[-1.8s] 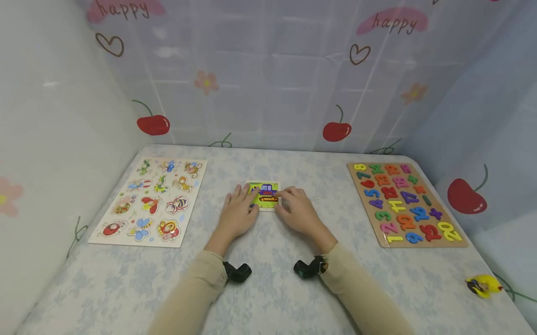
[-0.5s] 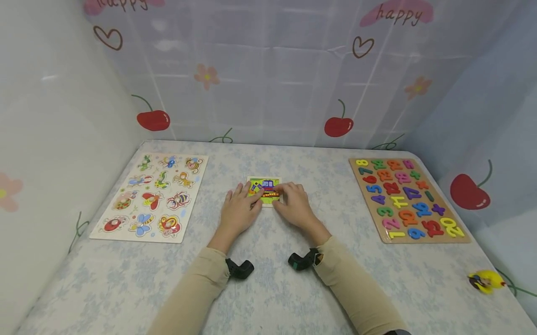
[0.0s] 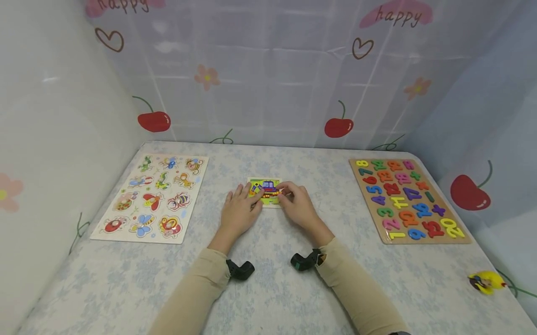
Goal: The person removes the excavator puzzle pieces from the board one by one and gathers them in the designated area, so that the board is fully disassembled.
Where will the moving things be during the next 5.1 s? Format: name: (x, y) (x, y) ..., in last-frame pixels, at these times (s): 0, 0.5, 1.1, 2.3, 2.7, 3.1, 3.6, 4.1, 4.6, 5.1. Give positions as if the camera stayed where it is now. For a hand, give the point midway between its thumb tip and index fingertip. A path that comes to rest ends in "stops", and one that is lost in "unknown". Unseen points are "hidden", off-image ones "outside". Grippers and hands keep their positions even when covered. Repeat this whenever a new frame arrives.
green puzzle piece with red track end: (278, 196) (319, 194) (335, 194) stops
right hand: (280, 191) (321, 189) (338, 189) (337, 193) (326, 187) (300, 189) (270, 196) stops

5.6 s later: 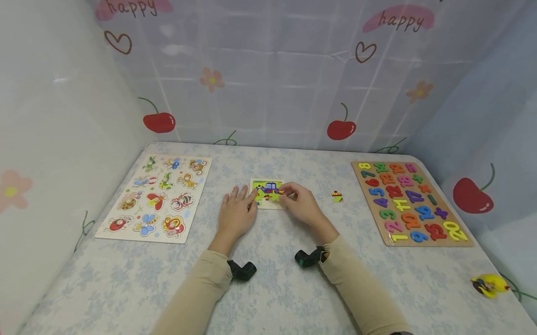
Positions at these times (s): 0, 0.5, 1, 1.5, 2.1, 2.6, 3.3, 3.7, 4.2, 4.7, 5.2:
green puzzle piece with track middle: (274, 196) (308, 194) (312, 194) (314, 192) stops
lime green corner puzzle piece: (259, 200) (259, 200) (259, 200) (259, 200) (259, 200) (259, 200) (256, 199) (256, 198) (257, 197) (271, 191) (298, 190)
right hand: (282, 193) (313, 191) (318, 191) (321, 191) (303, 189) (277, 192) (258, 197) (257, 199) (257, 199) (273, 190) (299, 189)

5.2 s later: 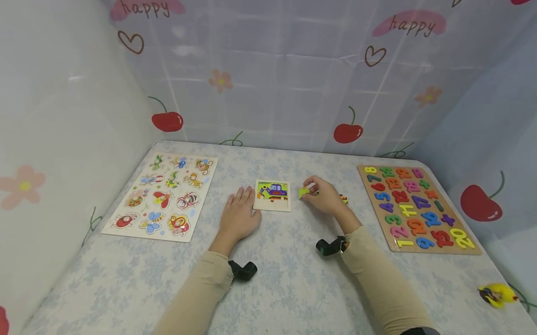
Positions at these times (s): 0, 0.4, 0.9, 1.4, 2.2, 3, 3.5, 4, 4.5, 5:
purple and red striped puzzle piece: (283, 194) (283, 194) (283, 194) (283, 194) (284, 193) (284, 192) (285, 192) (311, 181) (341, 180) (341, 183)
left hand: (259, 198) (259, 198) (259, 197) (271, 191) stops
right hand: (305, 191) (304, 193) (300, 192) (286, 195) (287, 196) (284, 193) (286, 190) (314, 180) (343, 178) (345, 182)

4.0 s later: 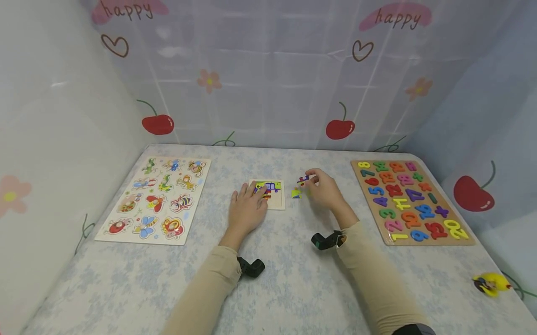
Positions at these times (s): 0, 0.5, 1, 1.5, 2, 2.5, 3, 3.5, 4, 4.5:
purple and red striped puzzle piece: (304, 179) (334, 177) (334, 180) stops
right hand: (308, 177) (337, 175) (338, 179) (338, 181) (327, 176) (298, 184) (271, 193) (267, 194) (270, 196) (273, 199)

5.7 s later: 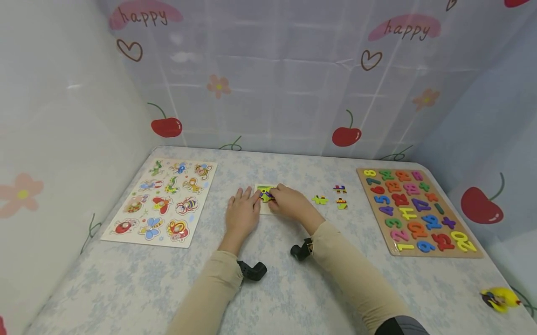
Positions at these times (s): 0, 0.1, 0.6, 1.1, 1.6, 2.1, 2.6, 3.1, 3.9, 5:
purple excavator body puzzle piece: (270, 196) (270, 196) (271, 196) (271, 196) (274, 197) (275, 196) (313, 181) (322, 179) hidden (320, 185)
right hand: (272, 200) (272, 199) (272, 196) (271, 197) (274, 198) (275, 197) (310, 180) (320, 179) (299, 179) (266, 196)

